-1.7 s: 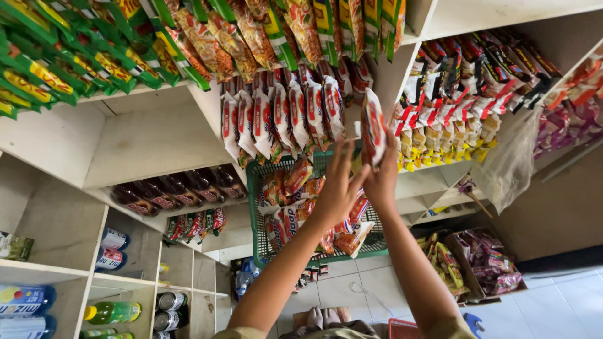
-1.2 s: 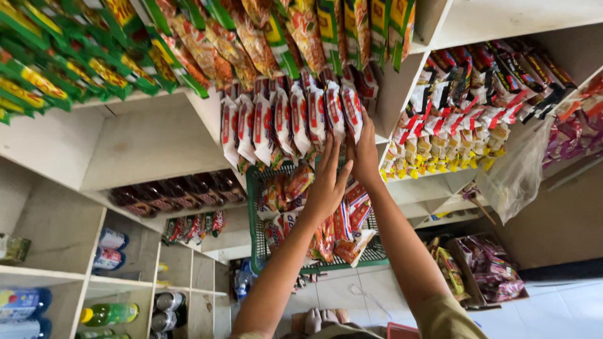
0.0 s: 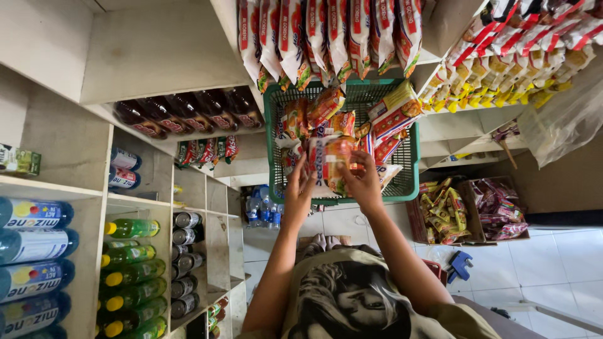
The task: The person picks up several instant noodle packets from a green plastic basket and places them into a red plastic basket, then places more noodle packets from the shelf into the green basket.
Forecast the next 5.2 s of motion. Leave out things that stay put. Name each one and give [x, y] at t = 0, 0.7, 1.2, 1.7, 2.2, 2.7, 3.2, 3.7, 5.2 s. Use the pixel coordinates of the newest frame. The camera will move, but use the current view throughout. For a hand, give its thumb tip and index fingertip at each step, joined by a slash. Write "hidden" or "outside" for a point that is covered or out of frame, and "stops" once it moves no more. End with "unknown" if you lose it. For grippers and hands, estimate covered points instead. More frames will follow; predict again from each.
white and red Mie Sedaap noodle packet: [332, 165] [343, 175] [354, 180] [355, 181] [362, 180] [357, 171] [392, 143] [457, 67] [432, 27]
left hand: [316, 174]/[307, 153] [322, 172]/[316, 152] [327, 168]/[330, 162] [330, 169]/[332, 157] [322, 159]/[328, 156] [315, 155]/[322, 153] [363, 153]/[366, 140] [442, 128]/[455, 104] [349, 151]/[348, 130]
right hand: [338, 165]/[350, 152] [380, 171]/[372, 167] [401, 171]/[391, 167] [395, 171]/[394, 168] [406, 164]/[408, 163] [399, 174]/[394, 175] [388, 179]/[406, 155] [423, 120]/[465, 92] [401, 143]/[411, 126]

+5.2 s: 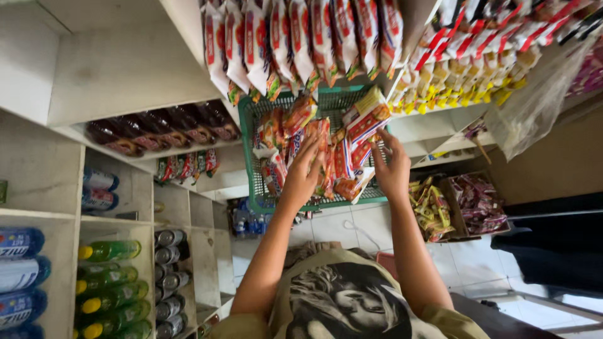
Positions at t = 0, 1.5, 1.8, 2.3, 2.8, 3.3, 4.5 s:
white and red Mie Sedaap noodle packet: [311, 143] [289, 169] [292, 171] [296, 167] [298, 166] [293, 158] [188, 23]
left hand: [323, 156]/[321, 135] [278, 177]/[274, 161] [277, 175]/[275, 154] [258, 161]/[273, 166] [259, 160]/[274, 166] [252, 157]/[264, 170] [193, 60]/[173, 37]
right hand: [373, 145]/[382, 129] [321, 187]/[324, 180] [332, 174]/[330, 169] [340, 167]/[333, 165] [335, 167]/[333, 168] [336, 151]/[333, 151] [219, 96]/[214, 39]

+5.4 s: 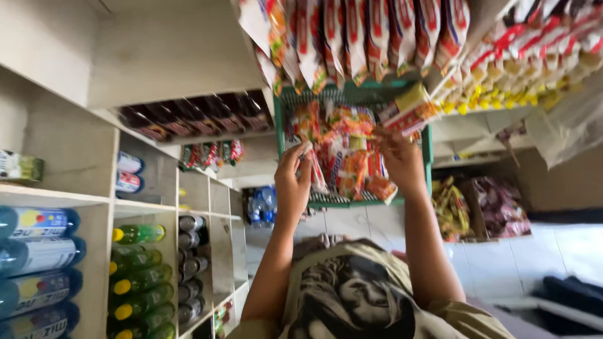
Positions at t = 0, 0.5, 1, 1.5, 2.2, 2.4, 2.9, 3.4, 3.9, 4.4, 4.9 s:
white and red Mie Sedaap noodle packet: [347, 169] [351, 171] [367, 153] [362, 158] [364, 167] [370, 173] [371, 172] [372, 166] [359, 115] outside outside
left hand: [309, 154]/[306, 140] [344, 175]/[340, 159] [328, 172]/[322, 154] [332, 159]/[336, 152] [327, 159]/[334, 156] [335, 163]/[340, 160] [329, 151]/[340, 155] [329, 149]/[336, 147] [346, 161]/[347, 137] [284, 49]/[271, 20] [294, 63]/[266, 22]
right hand: [378, 141]/[374, 131] [358, 160]/[369, 146] [399, 154]/[399, 154] [404, 168]/[391, 162] [405, 172]/[400, 170] [412, 169]/[405, 168] [408, 172]/[406, 171] [412, 171]/[411, 166] [340, 171]/[386, 121] [285, 79]/[308, 12] [286, 51]/outside

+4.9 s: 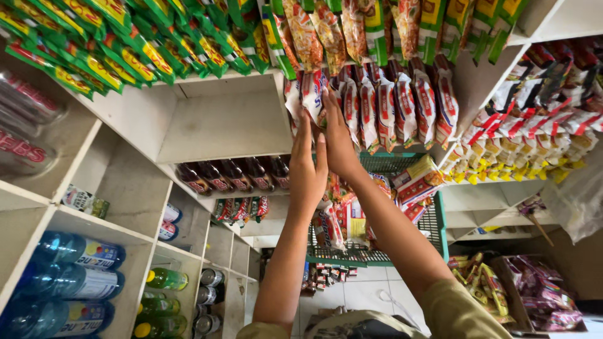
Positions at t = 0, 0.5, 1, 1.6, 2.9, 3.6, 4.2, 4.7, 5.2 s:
white and red Mie Sedaap noodle packet: [314, 96] [320, 106] stops
white and red Mie Sedaap noodle packet: [329, 226] [329, 226] [333, 220] [356, 216] [382, 222] [382, 214] [389, 233] [395, 238] [403, 240]
left hand: [321, 137]/[304, 110] [333, 212]/[322, 192] [328, 231]/[324, 216] [337, 222]/[338, 210] [353, 229]/[350, 211] [360, 232]/[352, 213] [356, 227]/[357, 220] [361, 221]/[365, 218] [370, 220]/[376, 219]
right hand: [316, 128]/[326, 92] [375, 188]/[380, 169] [332, 237]/[337, 217] [376, 239]/[377, 214] [394, 253]/[394, 233] [411, 235]/[405, 232] [426, 234]/[419, 234] [424, 233]/[418, 232] [432, 235]/[427, 232]

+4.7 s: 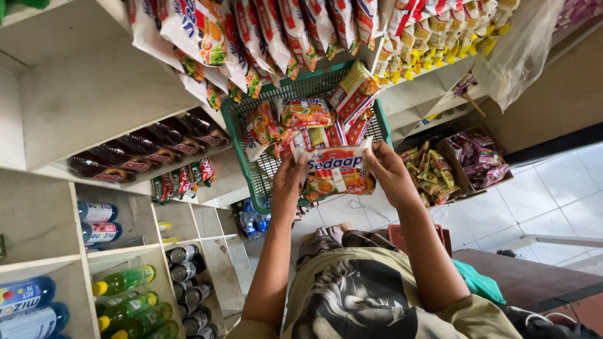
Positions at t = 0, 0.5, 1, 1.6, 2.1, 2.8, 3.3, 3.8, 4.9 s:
white and red Mie Sedaap noodle packet: [335, 170] [343, 172] [342, 174] [356, 170] [385, 169] [441, 190] [443, 192] [445, 190] [427, 184]
left hand: [301, 159]/[306, 153] [311, 155]/[318, 150] [313, 154]/[322, 151] [319, 146]/[328, 145] [354, 144]/[363, 145] [419, 169]/[420, 174] [421, 178]/[423, 171] [420, 171]/[419, 168] [414, 150]/[424, 154]
right hand: [367, 151]/[362, 152] [375, 151]/[370, 149] [369, 151]/[368, 156] [396, 142]/[391, 151] [427, 168]/[417, 167] [495, 209]/[481, 207] [498, 209]/[482, 206] [502, 209]/[485, 205] [482, 193]/[467, 190]

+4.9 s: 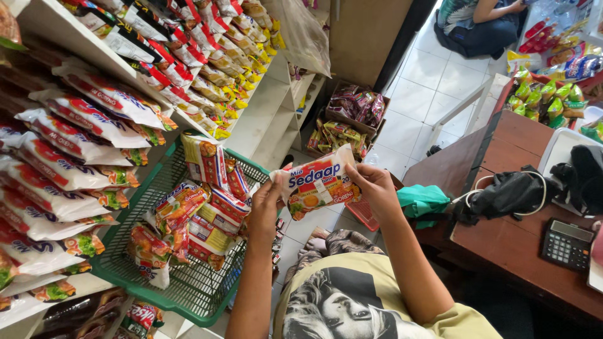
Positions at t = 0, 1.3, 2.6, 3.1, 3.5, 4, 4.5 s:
white and red Mie Sedaap noodle packet: [318, 183] [289, 171] [7, 214] outside stops
white and orange Mie Sedaap noodle packet: [254, 213] [254, 213] [254, 213] [254, 213] [254, 213] [254, 213] [234, 201]
yellow and red noodle packet: [204, 160] [204, 160] [204, 160] [204, 160] [204, 160] [199, 175] [208, 179]
left hand: [278, 177]/[290, 169] [250, 184]/[263, 177] [32, 298]/outside [65, 296]/outside [195, 232]/[161, 225] [217, 213]/[191, 200] [207, 224]/[203, 218]
right hand: [349, 168]/[341, 171] [336, 166]/[330, 156] [33, 265]/outside [19, 275]/outside [214, 193]/[211, 169] [215, 183]/[207, 174] [242, 240]/[221, 248]

